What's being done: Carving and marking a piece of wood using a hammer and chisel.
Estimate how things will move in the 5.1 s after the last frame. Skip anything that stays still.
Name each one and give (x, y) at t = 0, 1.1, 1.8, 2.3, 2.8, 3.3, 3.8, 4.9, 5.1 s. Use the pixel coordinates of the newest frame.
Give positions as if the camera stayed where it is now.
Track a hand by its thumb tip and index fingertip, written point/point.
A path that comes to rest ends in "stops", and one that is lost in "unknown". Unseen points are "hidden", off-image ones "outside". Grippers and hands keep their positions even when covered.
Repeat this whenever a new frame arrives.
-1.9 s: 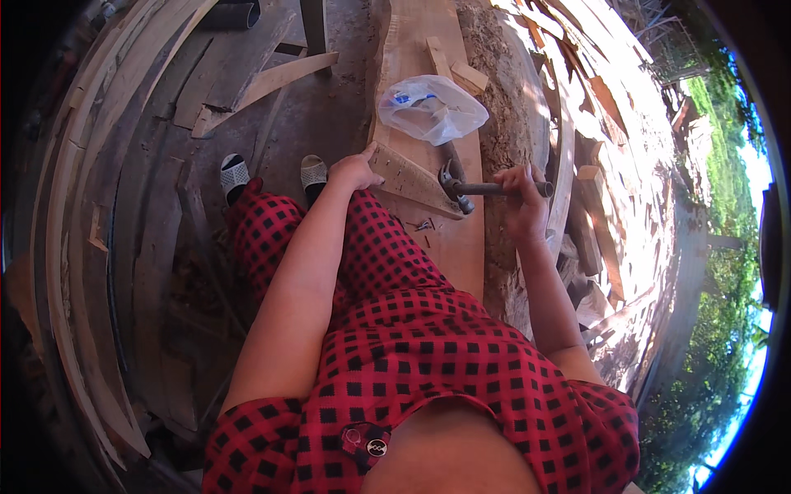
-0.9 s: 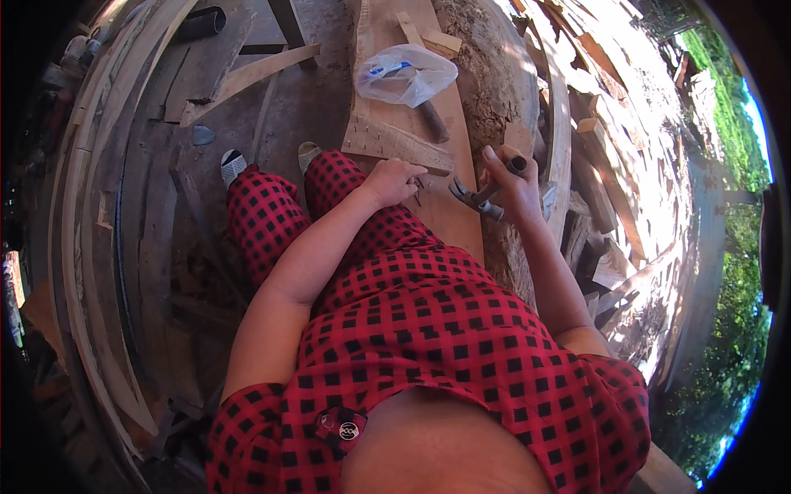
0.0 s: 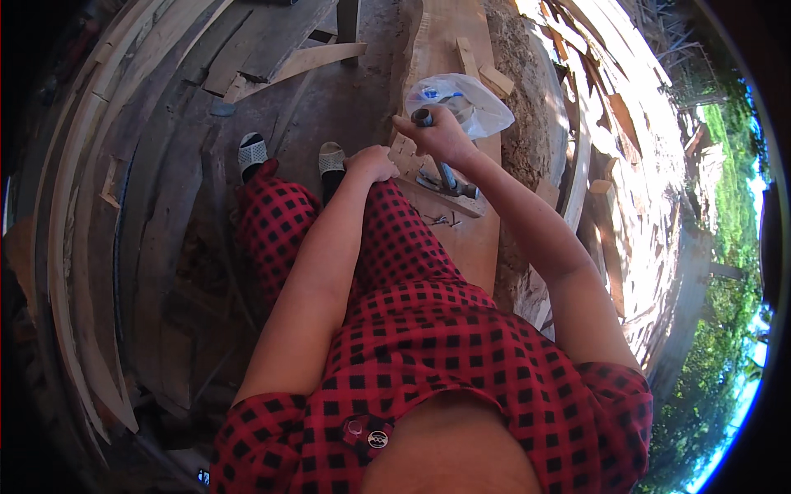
metal claw hammer: (441, 164) (503, 229) (515, 217) (451, 156) (436, 146) (505, 214) (505, 237) (432, 157) (422, 155)
left hand: (394, 174)/(387, 154) (441, 221)/(442, 207) (412, 170)/(419, 149) (391, 170)/(385, 140) (394, 177)/(397, 141) (420, 182)/(421, 153) (443, 224)/(445, 219) (391, 166)/(394, 142) (390, 171)/(394, 146)
right hand: (394, 123)/(415, 142) (545, 201)/(537, 218) (510, 177)/(513, 201) (416, 107)/(425, 125) (410, 107)/(420, 125) (549, 187)/(542, 202) (545, 208)/(539, 225) (390, 117)/(400, 134) (379, 117)/(391, 133)

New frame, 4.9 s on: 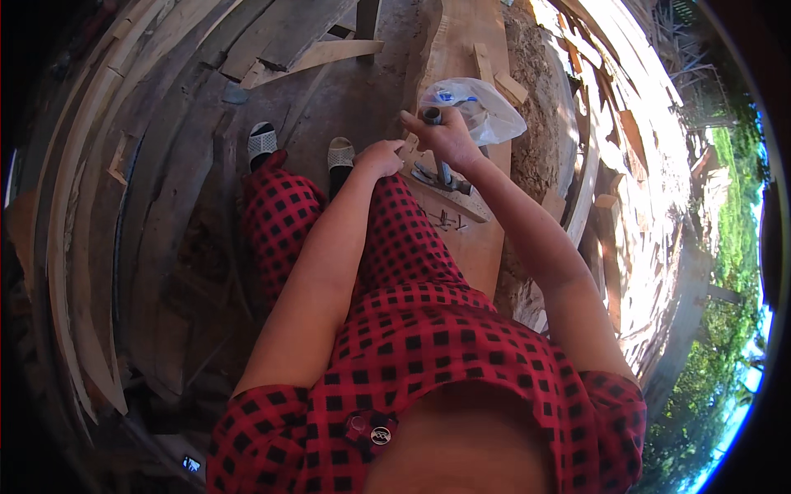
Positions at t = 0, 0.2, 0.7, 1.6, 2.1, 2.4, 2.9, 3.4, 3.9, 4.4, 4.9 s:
metal claw hammer: (441, 158) (431, 156) (438, 159) (508, 224) (519, 215) (470, 162) (439, 137) (499, 197) (510, 236) (517, 213) (439, 141)
left hand: (399, 165)/(403, 142) (397, 170)/(403, 146) (398, 173)/(400, 147) (444, 213)/(444, 208) (434, 201)/(442, 187) (400, 176)/(395, 144) (410, 182)/(406, 142) (410, 183)/(404, 144) (446, 228)/(444, 220) (428, 189)/(434, 173) (407, 180)/(403, 145)
right hand: (402, 116)/(411, 133) (391, 115)/(402, 132) (400, 120)/(408, 135) (556, 190)/(547, 212) (514, 174)/(517, 199) (442, 118)/(452, 138) (400, 93)/(412, 111) (530, 167)/(526, 185) (547, 207)/(541, 226) (515, 174)/(518, 199) (402, 101)/(414, 118)

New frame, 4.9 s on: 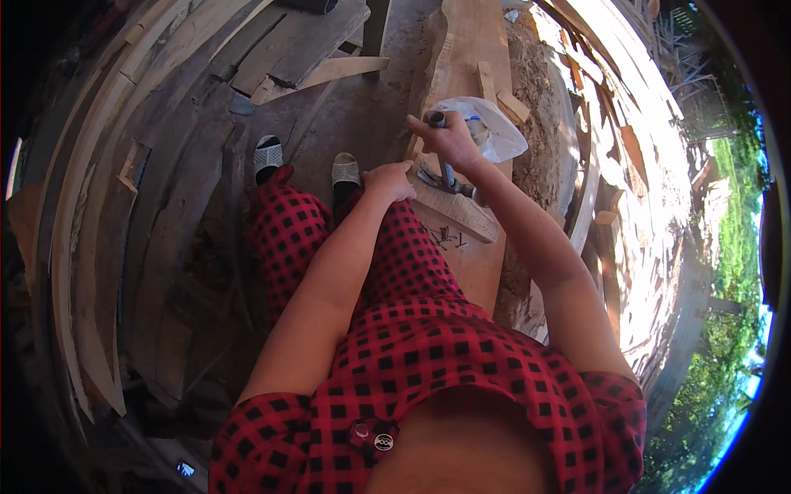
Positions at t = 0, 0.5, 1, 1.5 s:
metal claw hammer: (444, 161) (427, 151) (492, 207) (512, 252)
left hand: (410, 197)/(408, 162) (413, 195)/(398, 178) (414, 200)/(399, 183) (448, 241)/(443, 237)
right hand: (409, 120)/(420, 137) (385, 115)/(403, 131) (526, 176)/(524, 191) (545, 220)/(539, 239)

